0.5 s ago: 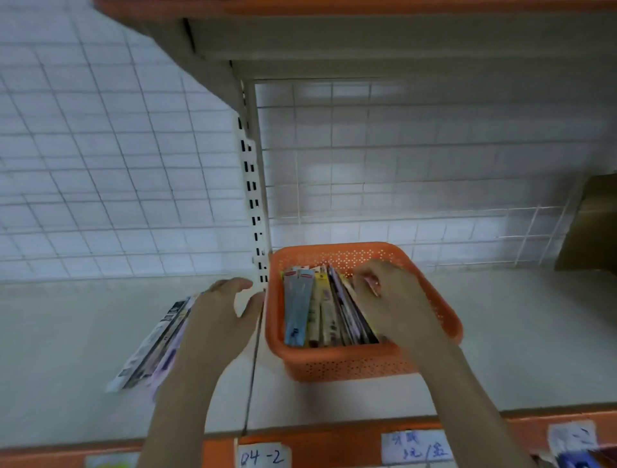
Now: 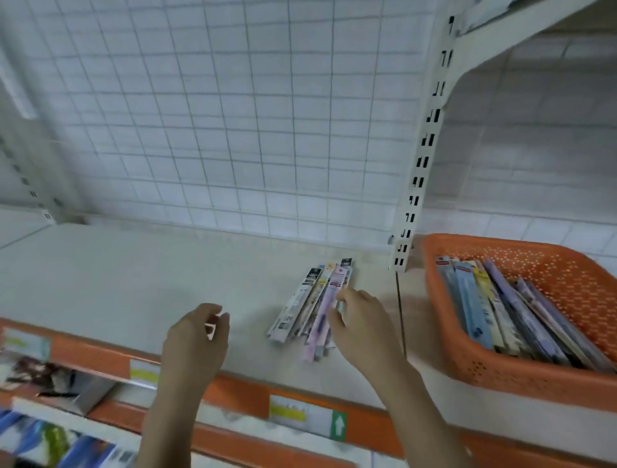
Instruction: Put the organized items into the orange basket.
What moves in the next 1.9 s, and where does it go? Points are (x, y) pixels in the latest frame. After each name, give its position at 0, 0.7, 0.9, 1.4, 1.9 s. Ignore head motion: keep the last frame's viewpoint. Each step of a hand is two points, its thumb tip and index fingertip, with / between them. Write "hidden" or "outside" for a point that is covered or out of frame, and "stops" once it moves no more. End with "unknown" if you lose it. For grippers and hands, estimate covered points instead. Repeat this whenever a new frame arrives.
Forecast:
bundle of packaged toothbrushes: (314, 307) (329, 309) (342, 316) (364, 297) (581, 269)
left hand: (223, 314)/(221, 309) (237, 306)/(234, 313) (239, 304)/(237, 304) (269, 298)/(266, 290) (373, 313)/(368, 304)
right hand: (334, 302)/(333, 291) (318, 305)/(340, 284) (339, 309)/(347, 287) (348, 289)/(352, 267) (556, 256)/(579, 225)

